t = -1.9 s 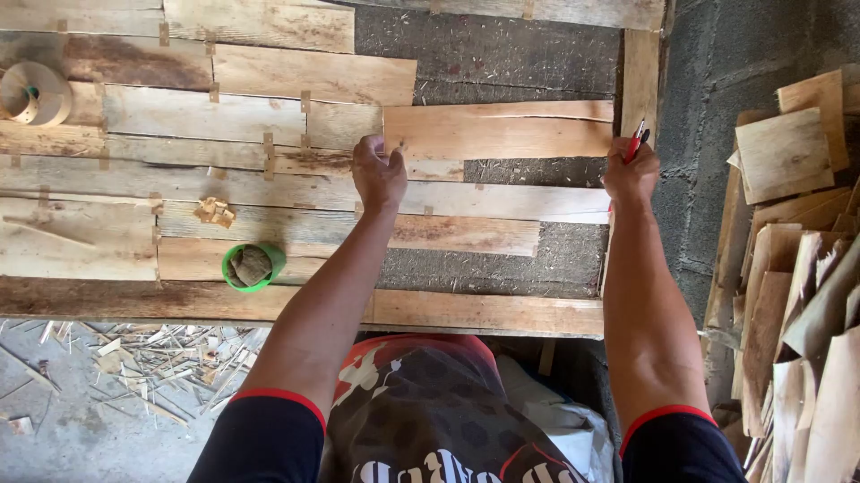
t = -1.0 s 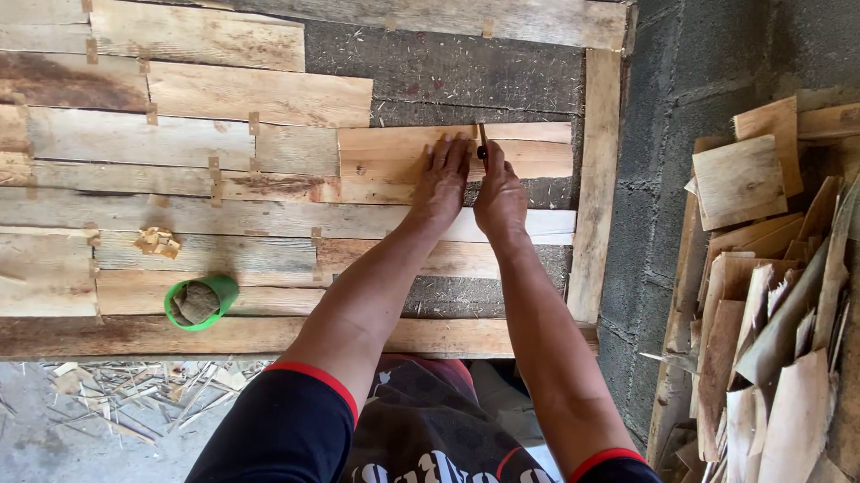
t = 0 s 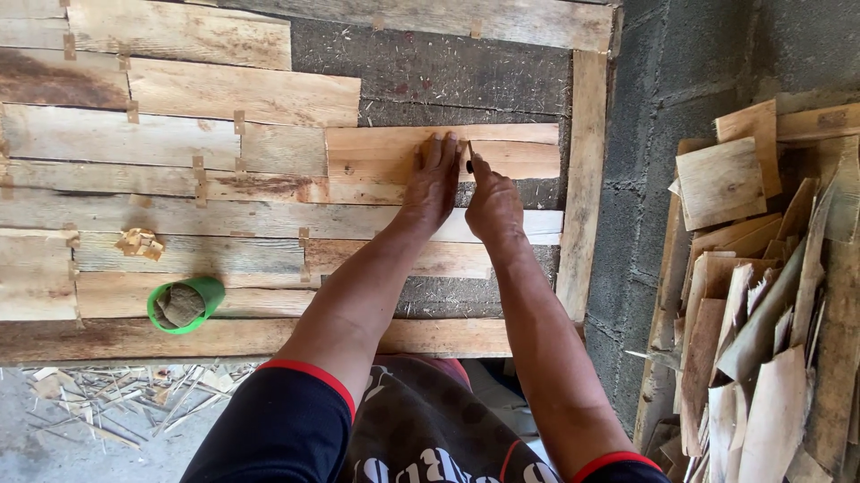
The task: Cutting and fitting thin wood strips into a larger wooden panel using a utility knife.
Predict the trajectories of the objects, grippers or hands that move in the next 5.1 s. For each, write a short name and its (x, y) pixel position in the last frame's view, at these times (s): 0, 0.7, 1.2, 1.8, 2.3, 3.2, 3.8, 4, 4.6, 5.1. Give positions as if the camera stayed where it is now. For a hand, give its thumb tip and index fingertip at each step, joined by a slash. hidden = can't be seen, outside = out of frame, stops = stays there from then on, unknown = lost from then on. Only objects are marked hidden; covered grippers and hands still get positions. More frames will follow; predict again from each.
red utility knife: (472, 162) (474, 179) (476, 207) (472, 151) (474, 152) (473, 206) (471, 148) (471, 148) (473, 164) (475, 201)
left hand: (445, 176)/(459, 138) (448, 172)/(464, 154) (457, 178)/(458, 160) (451, 181)/(459, 153) (450, 173)/(453, 140) (457, 174)/(457, 158) (454, 177)/(458, 145) (455, 178)/(459, 149) (452, 172)/(463, 138) (467, 178)/(460, 159)
right hand: (490, 193)/(477, 158) (489, 211)/(479, 170) (484, 228)/(478, 211) (485, 179)/(483, 147) (490, 175)/(479, 147) (494, 223)/(484, 200) (477, 178)/(482, 146) (474, 179)/(482, 144) (487, 184)/(477, 158) (485, 220)/(479, 193)

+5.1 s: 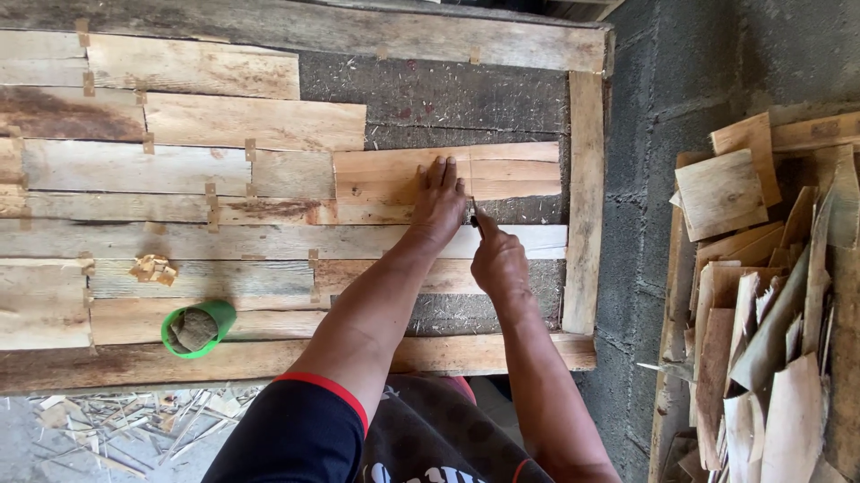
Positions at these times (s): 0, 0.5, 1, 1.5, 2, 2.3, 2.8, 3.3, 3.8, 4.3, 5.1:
red utility knife: (476, 219) (477, 181) (468, 170) (474, 181) (475, 209) (475, 214) (473, 211) (472, 209) (478, 220) (505, 276) (505, 276)
left hand: (466, 197)/(458, 179) (454, 193)/(458, 170) (456, 193)/(455, 164) (453, 188)/(459, 157) (456, 192)/(460, 177) (470, 195)/(458, 178) (461, 189)/(458, 176) (466, 186)/(458, 173) (463, 183)/(459, 169) (461, 179)/(458, 167) (462, 184)/(472, 157)
right hand: (487, 236)/(479, 211) (485, 193)/(484, 173) (477, 193)/(476, 166) (487, 196)/(476, 172) (486, 223)/(477, 203) (487, 232)/(479, 208) (484, 231)/(477, 205) (482, 231)/(475, 205) (488, 245)/(488, 222) (528, 244)/(526, 242) (563, 135)/(565, 142)

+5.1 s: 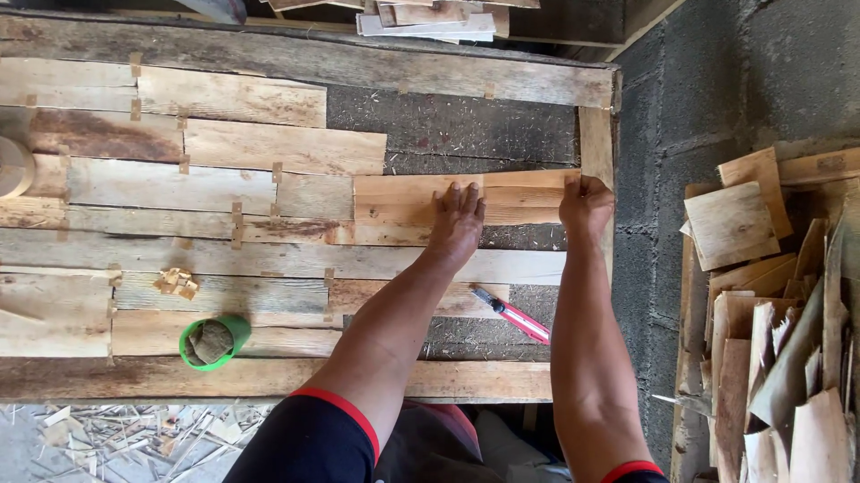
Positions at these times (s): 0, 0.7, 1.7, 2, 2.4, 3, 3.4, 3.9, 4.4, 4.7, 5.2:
red utility knife: (513, 315) (513, 315) (512, 308) (529, 302) (542, 304) (531, 352) (525, 281) (512, 199) (499, 197) (500, 195) (517, 254)
short split wood veneer offcut: (532, 197) (572, 218) (264, 425) (233, 465) (252, 403) hidden hidden hidden hidden hidden hidden
left hand: (473, 222)/(484, 196) (468, 215)/(473, 199) (259, 421)/(257, 401) (228, 447)/(225, 439) (245, 391)/(244, 386) (235, 404)/(247, 410) (412, 381)/(403, 377) (479, 225)/(491, 191) (463, 215)/(490, 187) stops
right hand: (572, 179)/(574, 186) (616, 225)/(611, 231) (503, 336)/(515, 317) (537, 340)/(542, 318) (543, 346)/(552, 331) (501, 391)/(523, 378) (518, 326)/(535, 307) (522, 230)/(520, 194) (510, 226)/(506, 193) (514, 231)/(507, 194) (527, 280)/(528, 261)

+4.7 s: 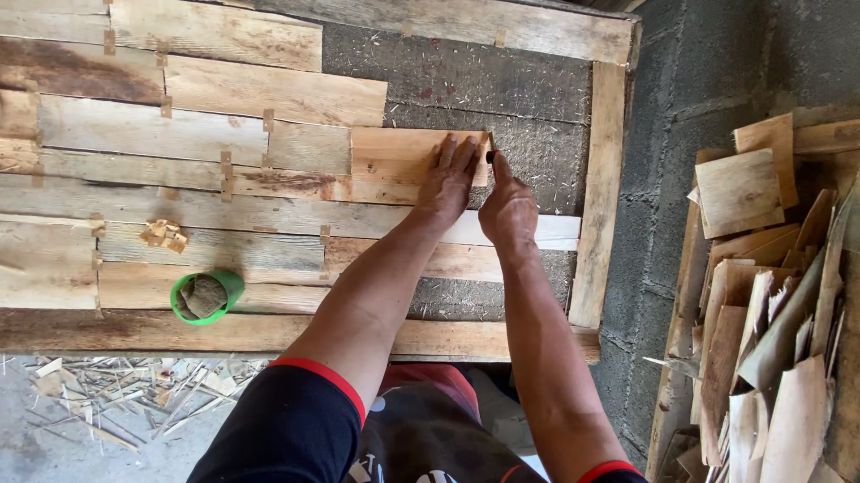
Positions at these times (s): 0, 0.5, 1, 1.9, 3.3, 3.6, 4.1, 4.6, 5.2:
red utility knife: (493, 157) (506, 217) (512, 140) (523, 262) (508, 268) stops
orange-tan wood veneer strip: (418, 156) (418, 156) (429, 162) (427, 285) (420, 296) stops
left hand: (452, 177)/(480, 145) (454, 177)/(481, 148) (357, 182)/(354, 165) (356, 288)/(348, 274) (356, 298)/(343, 284) (361, 297)/(365, 302) (406, 336)/(383, 299) (413, 341)/(389, 298) (412, 345)/(390, 301)
right hand: (504, 192)/(499, 155) (514, 241)/(517, 222) (503, 166)/(508, 167) (495, 284)/(503, 282) (487, 292)/(495, 291) stops

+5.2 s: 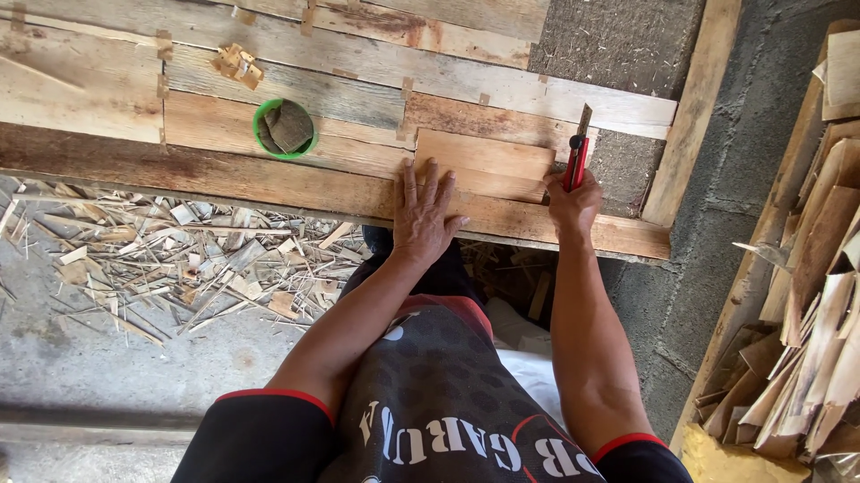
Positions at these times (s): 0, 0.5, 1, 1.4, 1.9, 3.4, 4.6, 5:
red utility knife: (576, 152) (584, 150) (585, 147) (571, 162) (571, 162) (454, 143) (451, 136) (458, 140)
left hand: (468, 220)/(450, 170) (470, 220)/(454, 169) (467, 220)/(452, 169) (467, 218)/(450, 166) (465, 218)/(449, 165) (450, 188)/(452, 151) (446, 187)/(450, 151) (457, 213)/(446, 160)
right hand: (547, 181)/(558, 175) (548, 179)/(560, 176) (550, 176)/(563, 176) (541, 191)/(552, 189) (539, 188)/(553, 187) (478, 151)/(478, 148) (485, 148)/(481, 132) (487, 149)/(479, 139)

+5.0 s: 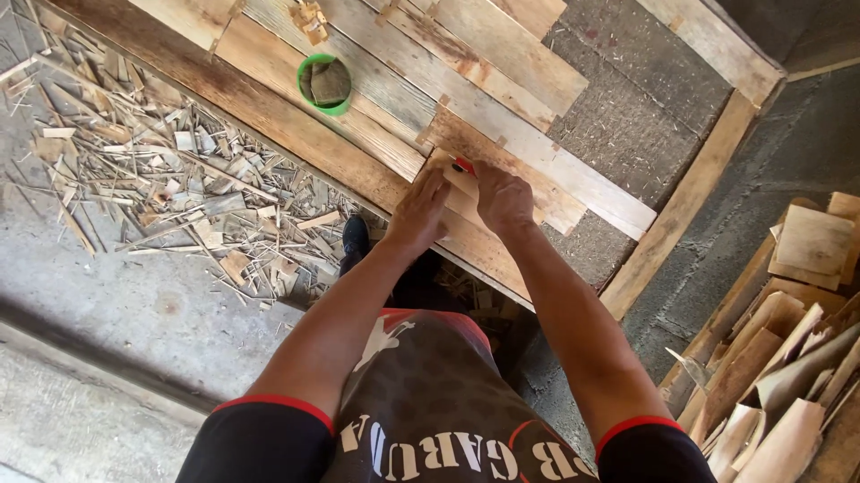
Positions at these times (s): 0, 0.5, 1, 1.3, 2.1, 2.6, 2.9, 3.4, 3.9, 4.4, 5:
red utility knife: (462, 166) (505, 160) (606, 135) (611, 116) (592, 109) (579, 123) (579, 128) (571, 142) (566, 150) (560, 155) (558, 164)
orange-tan wood veneer strip: (470, 196) (490, 190) (552, 166) (570, 134) (571, 114) stops
left hand: (439, 231)/(446, 181) (461, 187)/(429, 157) (535, 138)/(530, 115) (553, 140)/(560, 116) (534, 189)/(556, 148) (534, 185)/(554, 146) (536, 182)/(557, 146) (535, 175)/(555, 148) (536, 177)/(550, 149) (523, 171)/(545, 150) (526, 172)/(546, 150)
right hand: (484, 182)/(480, 172) (515, 178)/(519, 167) (600, 165)/(625, 129) (608, 144)/(622, 112) (587, 147)/(599, 112) (562, 163)/(588, 128) (571, 165)/(584, 133) (562, 180)/(577, 149) (558, 185)/(572, 155) (553, 192)/(566, 161) (554, 197)/(565, 167)

